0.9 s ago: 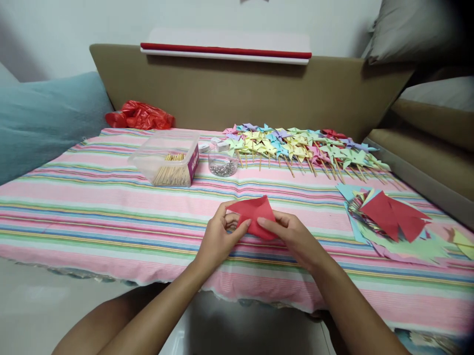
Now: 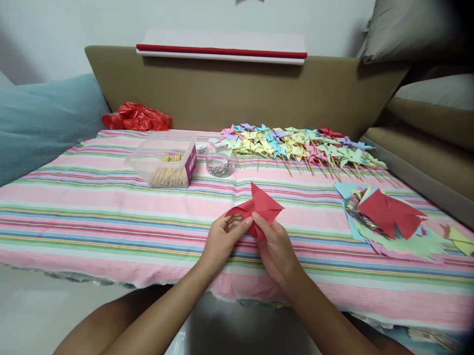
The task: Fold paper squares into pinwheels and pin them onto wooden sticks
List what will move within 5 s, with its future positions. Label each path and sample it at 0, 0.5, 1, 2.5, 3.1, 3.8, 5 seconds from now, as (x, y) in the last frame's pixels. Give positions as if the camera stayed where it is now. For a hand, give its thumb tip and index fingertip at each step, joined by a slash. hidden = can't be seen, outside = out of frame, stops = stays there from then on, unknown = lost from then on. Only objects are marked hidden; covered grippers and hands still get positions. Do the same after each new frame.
red paper pinwheel: (256, 209) (254, 210) (236, 204) (252, 210) (255, 218) (259, 209) (241, 208)
left hand: (254, 219)/(250, 218) (251, 214)/(250, 216) (235, 204)/(238, 211) (252, 215)/(248, 226) (251, 221)/(251, 221) (258, 216)/(254, 212) (245, 208)/(243, 217)
right hand: (254, 212)/(250, 210) (252, 214)/(249, 211) (249, 222)/(254, 203) (253, 213)/(258, 219) (253, 221)/(251, 216) (259, 208)/(255, 210) (252, 215)/(250, 217)

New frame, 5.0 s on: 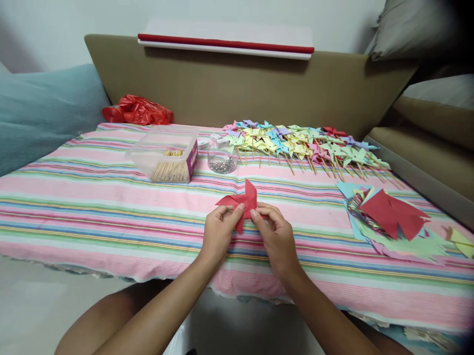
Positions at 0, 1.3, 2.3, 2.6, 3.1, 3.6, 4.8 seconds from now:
red paper pinwheel: (243, 204) (250, 207) (253, 177) (239, 167) (229, 162) (225, 163) (243, 175)
left hand: (247, 205)/(245, 214) (254, 209)/(247, 222) (250, 172)/(251, 189) (233, 160)/(240, 172) (221, 158)/(230, 169) (219, 157)/(227, 170) (244, 173)/(240, 182)
right hand: (254, 212)/(251, 214) (253, 212)/(256, 217) (260, 174)/(259, 186) (223, 150)/(218, 150) (222, 159)/(220, 161) (229, 148)/(224, 146) (282, 200)/(276, 200)

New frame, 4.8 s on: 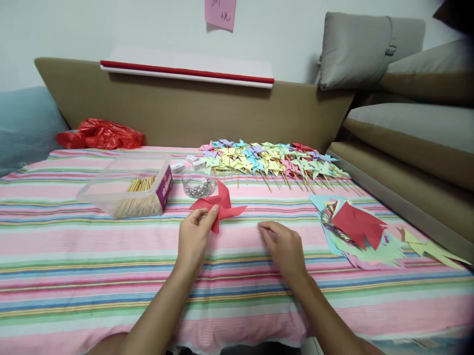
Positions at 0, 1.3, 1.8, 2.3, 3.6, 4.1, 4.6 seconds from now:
red paper pinwheel: (219, 207) (246, 217) (248, 220) (252, 221) (254, 217) (260, 212) (258, 213)
small metal pin: (258, 226) (247, 224) (249, 224) hidden hidden hidden hidden
left hand: (220, 206)/(218, 215) (248, 223)/(240, 237) (249, 226)/(251, 226) (249, 229)/(250, 226) (156, 166)/(151, 167) unknown
right hand: (262, 227)/(256, 227) (252, 227)/(250, 226) (253, 226)/(257, 223) (254, 226)/(251, 219) (256, 217)/(254, 215) (262, 212)/(259, 209) (262, 213)/(258, 208)

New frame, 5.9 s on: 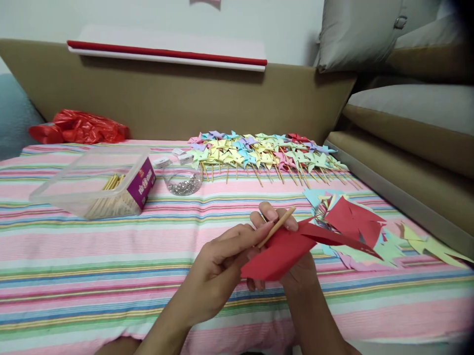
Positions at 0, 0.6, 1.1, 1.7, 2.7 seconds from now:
red paper pinwheel: (290, 245) (286, 242) (261, 217) (280, 239) (199, 181)
wooden stick: (274, 229) (272, 228) (258, 209) (267, 228) (208, 227)
left hand: (259, 254)/(274, 222) (257, 253)/(275, 223) (247, 241)/(262, 217) (244, 260)/(272, 232) (211, 208)/(206, 203)
right hand: (293, 234)/(289, 233) (284, 229)/(280, 230) (265, 210)/(252, 216) (265, 215)/(262, 222) (236, 217)/(223, 227)

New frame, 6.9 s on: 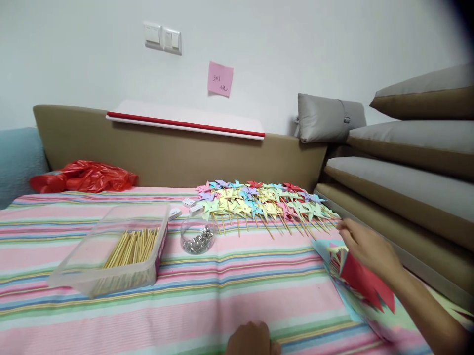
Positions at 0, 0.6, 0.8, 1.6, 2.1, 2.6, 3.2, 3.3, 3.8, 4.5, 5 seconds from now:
red paper square with slits: (366, 280) (371, 270) (372, 270) (323, 255) (262, 273) (258, 271) (267, 272) (267, 273) (269, 274) (279, 289) (284, 280)
left hand: (269, 347)/(266, 346) (280, 338)/outside (283, 337)/outside (268, 270)/(271, 275) (263, 275)/(258, 266) (260, 276)/(251, 262) (275, 285)/(266, 273) (275, 285)/(266, 274) (272, 285)/(266, 271) (275, 293)/(262, 268) (276, 284)/(265, 285)
right hand: (337, 228)/(335, 231) (364, 283)/(353, 272) (387, 280)/(371, 267) (342, 243)/(323, 239) (284, 252)/(269, 239) (265, 301)/(260, 294) (270, 283)/(270, 282) (270, 283)/(270, 283) (271, 283)/(272, 276) (276, 287)/(268, 285) (283, 282)/(270, 272)

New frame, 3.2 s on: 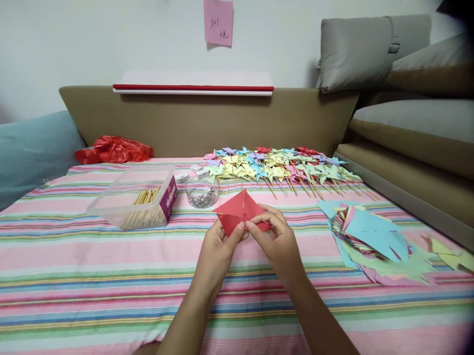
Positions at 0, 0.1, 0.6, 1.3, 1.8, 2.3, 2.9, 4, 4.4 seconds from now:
red paper square with slits: (243, 211) (243, 212) (244, 213) (250, 223) (253, 214) (229, 212) (241, 214) (249, 215) (247, 216)
left hand: (250, 222)/(247, 216) (250, 222)/(248, 217) (248, 222)/(247, 214) (249, 227)/(244, 212) (250, 221)/(243, 223) (229, 211)/(227, 219) (242, 219)/(234, 230) (251, 223)/(239, 237) (244, 223)/(232, 239)
right hand: (249, 223)/(250, 223) (249, 223)/(251, 224) (249, 223)/(254, 219) (251, 223)/(247, 224) (255, 218)/(248, 213) (252, 227)/(264, 200) (250, 224)/(248, 227) (253, 221)/(256, 226) (250, 225)/(272, 207)

